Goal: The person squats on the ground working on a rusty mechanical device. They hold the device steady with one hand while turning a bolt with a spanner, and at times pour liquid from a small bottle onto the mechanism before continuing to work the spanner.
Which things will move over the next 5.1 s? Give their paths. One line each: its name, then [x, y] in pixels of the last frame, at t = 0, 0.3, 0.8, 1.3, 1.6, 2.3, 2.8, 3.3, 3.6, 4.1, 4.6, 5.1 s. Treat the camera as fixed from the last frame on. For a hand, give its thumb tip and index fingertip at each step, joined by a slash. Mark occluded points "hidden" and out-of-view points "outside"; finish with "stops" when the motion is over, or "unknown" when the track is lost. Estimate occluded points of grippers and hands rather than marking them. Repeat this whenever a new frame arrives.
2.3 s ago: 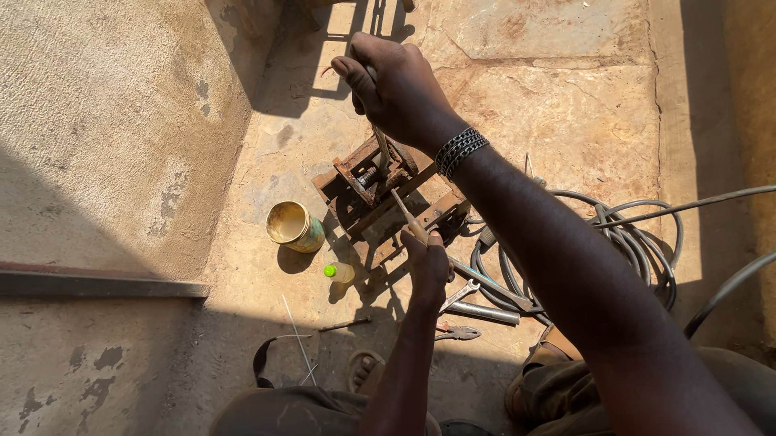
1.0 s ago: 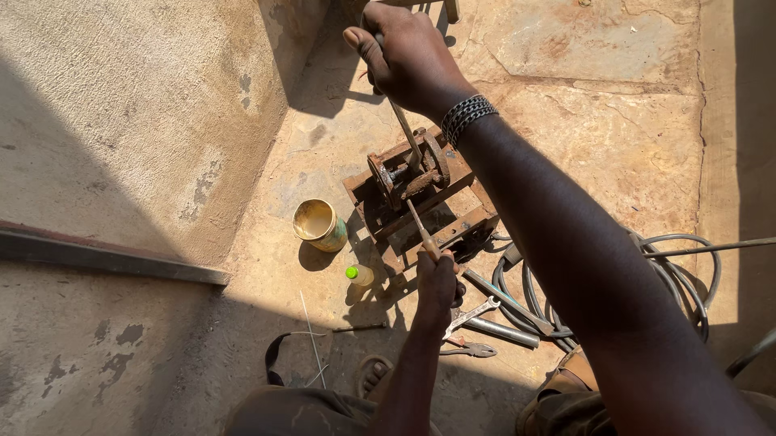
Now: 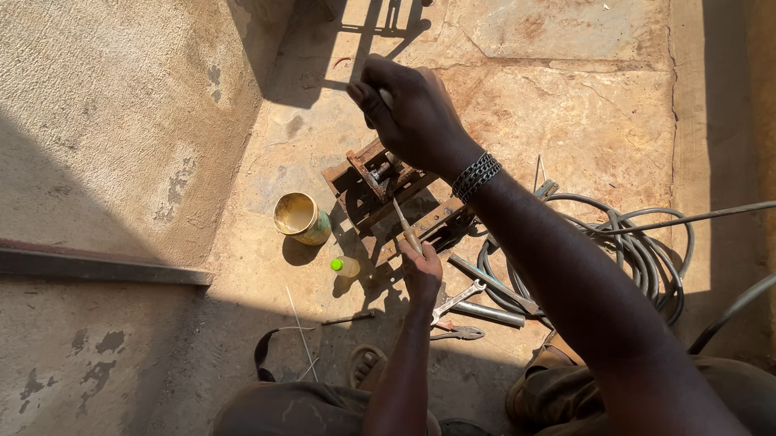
long offset ring spanner: [387, 102] [412, 146] [453, 178] [436, 182] [438, 190] [407, 173] [394, 146] [390, 132] [432, 163] [452, 183] [449, 192] [452, 199]
pointed tool with thick brown handle: [409, 233] [401, 221] [409, 216] [417, 218] [417, 215] [417, 218] [416, 225] [415, 223] [420, 219] [421, 215] [422, 217] [416, 219]
left hand: [427, 238]/[418, 238] [413, 221]/[404, 225] [413, 215]/[424, 228] [407, 214]/[427, 228] [405, 206]/[418, 229] [421, 215]/[431, 231] [425, 222]/[429, 238] [422, 219]/[428, 233] [418, 214]/[434, 230] [415, 209]/[426, 232] [416, 211]/[431, 232] [410, 214]/[429, 232]
right hand: [351, 87]/[367, 102] [395, 120]/[408, 134] [500, 189]/[499, 191] [477, 206]/[471, 197] [485, 234]/[477, 214] [476, 142]/[463, 139] [457, 64]/[456, 106] [397, 49]/[405, 79] [470, 167]/[491, 165] [498, 210]/[489, 194] [502, 240]/[494, 218] [500, 260]/[495, 229]

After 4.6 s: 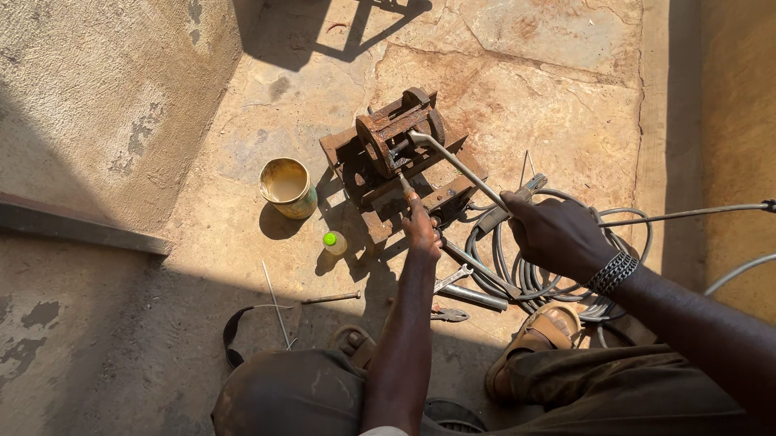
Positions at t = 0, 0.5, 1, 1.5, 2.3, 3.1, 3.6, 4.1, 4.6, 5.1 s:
long offset ring spanner: [464, 171] [460, 179] [455, 184] [450, 185] [450, 187] [449, 208] [431, 225] [437, 218] [460, 197] [462, 190]
pointed tool with thick brown handle: [412, 199] [409, 199] [408, 200] [406, 203] [403, 204] [404, 219] [396, 225] [403, 220] [416, 201] [428, 189]
left hand: [410, 191]/[417, 215] [405, 194]/[419, 214] [403, 195]/[421, 212] [401, 196]/[408, 220] [404, 201]/[414, 221] [407, 215]/[404, 214] [403, 217]/[406, 223] [410, 214]/[414, 215] [425, 199]/[429, 204] [432, 183]/[439, 186]
right hand: [514, 222]/[506, 201] [503, 242]/[499, 212] [494, 252]/[494, 221] [491, 250]/[489, 224] [493, 253]/[488, 223] [503, 265]/[491, 257] [477, 285]/[471, 267] [479, 278]/[482, 269] [498, 252]/[487, 252] [485, 251]/[485, 245]

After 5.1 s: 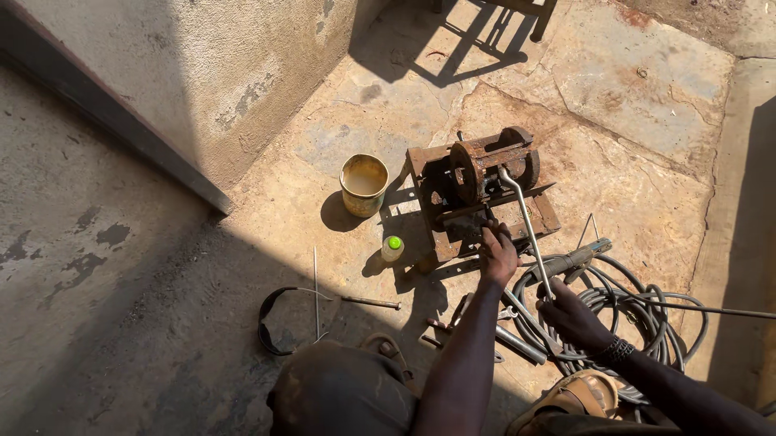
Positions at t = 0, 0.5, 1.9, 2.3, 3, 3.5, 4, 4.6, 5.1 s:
long offset ring spanner: [531, 235] [533, 236] [543, 216] [564, 204] [563, 200] [564, 208] [568, 208] [547, 216] [542, 219]
left hand: [499, 220]/[502, 225] [499, 221]/[508, 227] [499, 224]/[483, 226] [498, 226]/[491, 229] [495, 220]/[501, 231] [486, 221]/[500, 242] [478, 217]/[501, 237] [465, 219]/[484, 243] [460, 224]/[480, 247]
right hand: [541, 300]/[540, 294] [548, 303]/[535, 296] [565, 271]/[568, 278] [607, 251]/[618, 261] [611, 247]/[620, 257] [611, 263]/[610, 255] [608, 256]/[619, 260] [582, 273]/[591, 277] [575, 280]/[582, 280]

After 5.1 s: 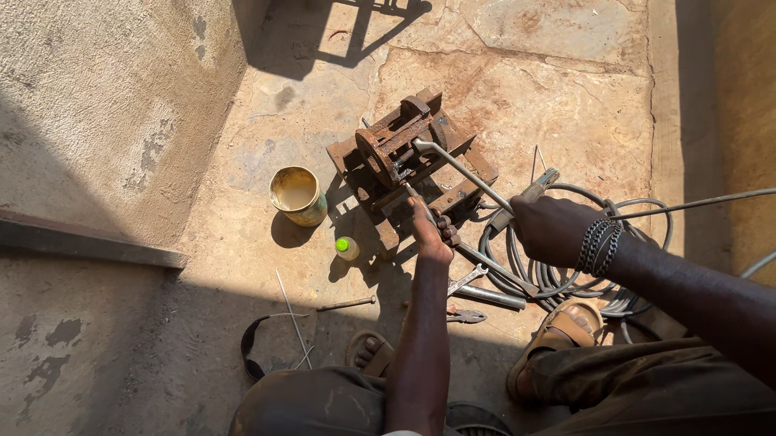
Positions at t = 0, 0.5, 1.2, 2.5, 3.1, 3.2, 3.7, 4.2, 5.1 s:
long offset ring spanner: [469, 176] [468, 179] [466, 185] [467, 178] [466, 179] [463, 177] [454, 179] [442, 172] [446, 171]
small plastic bottle with green cap: [347, 248] [347, 248] [347, 248] [347, 248] [347, 248] [347, 248] [335, 232] [299, 138] [391, 112]
left hand: [407, 199]/[434, 215] [406, 200]/[432, 214] [404, 203]/[430, 217] [409, 199]/[432, 217] [393, 235]/[394, 245] [376, 255]/[369, 261] [339, 224]/[320, 221] [317, 154]/[281, 129] [396, 128]/[379, 58]
right hand: [516, 226]/[525, 222] [515, 234]/[521, 224] [511, 244]/[519, 234] [520, 231]/[518, 218] [524, 234]/[521, 221] [521, 234]/[521, 223] [513, 243]/[513, 228] [495, 232]/[492, 218] [494, 227]/[492, 211]

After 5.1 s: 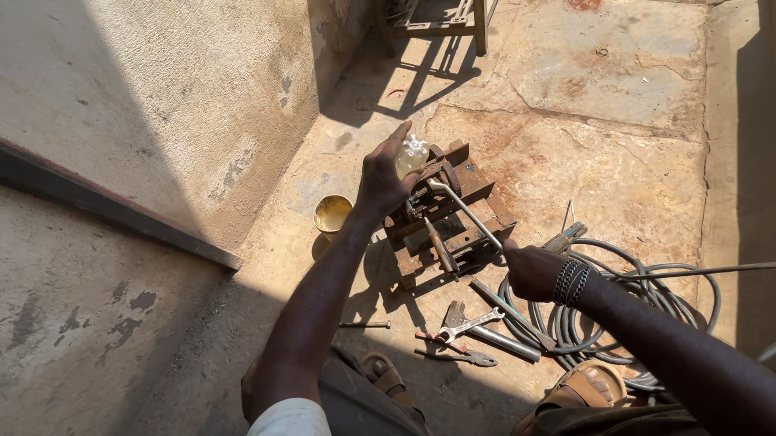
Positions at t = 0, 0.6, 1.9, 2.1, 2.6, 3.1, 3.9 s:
small plastic bottle with green cap: [411, 157] [423, 157] [383, 153] [293, 145] [227, 147] [346, 218] [368, 275]
left hand: [419, 172]/[407, 116] [432, 174]/[422, 122] [385, 153]/[354, 129] [279, 152]/[281, 148] [231, 166]/[233, 157] [363, 225]/[343, 212] [380, 286]/[337, 274]
right hand: [512, 273]/[513, 258] [515, 272]/[512, 253] [515, 272]/[514, 257] [515, 272]/[514, 256] [523, 278]/[524, 263] [528, 281]/[530, 266] [528, 292]/[532, 279]

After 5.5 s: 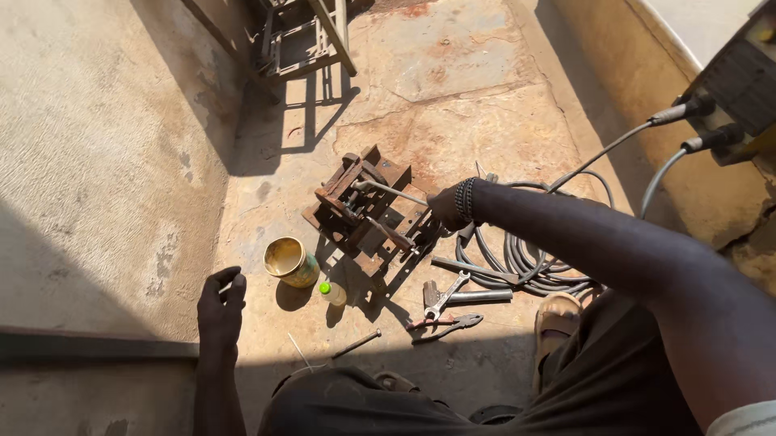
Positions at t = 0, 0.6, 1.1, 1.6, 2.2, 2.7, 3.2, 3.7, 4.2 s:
long offset ring spanner: [398, 193] [406, 202] [408, 198] [413, 193] [410, 191] [405, 189] [407, 190] [405, 190] [415, 190]
pointed tool with thick brown handle: [393, 235] [391, 243] [389, 241] [392, 236] [393, 236] [394, 238] [393, 241] [390, 243] [388, 253]
left hand: [243, 279]/[242, 273] [393, 237]/[397, 246] [396, 238]/[397, 240] [406, 236]/[404, 237] [409, 239]/[405, 239] [407, 245]/[404, 242] [409, 245]/[407, 246] [412, 250]/[405, 252] [409, 263]/[393, 260]
right hand: [451, 226]/[445, 212] [457, 225]/[454, 217] [458, 224]/[457, 215] [457, 217]/[456, 208] [456, 210]/[457, 206] [450, 204]/[456, 202] [457, 204]/[443, 195] [452, 201]/[438, 193] [464, 201]/[452, 197]

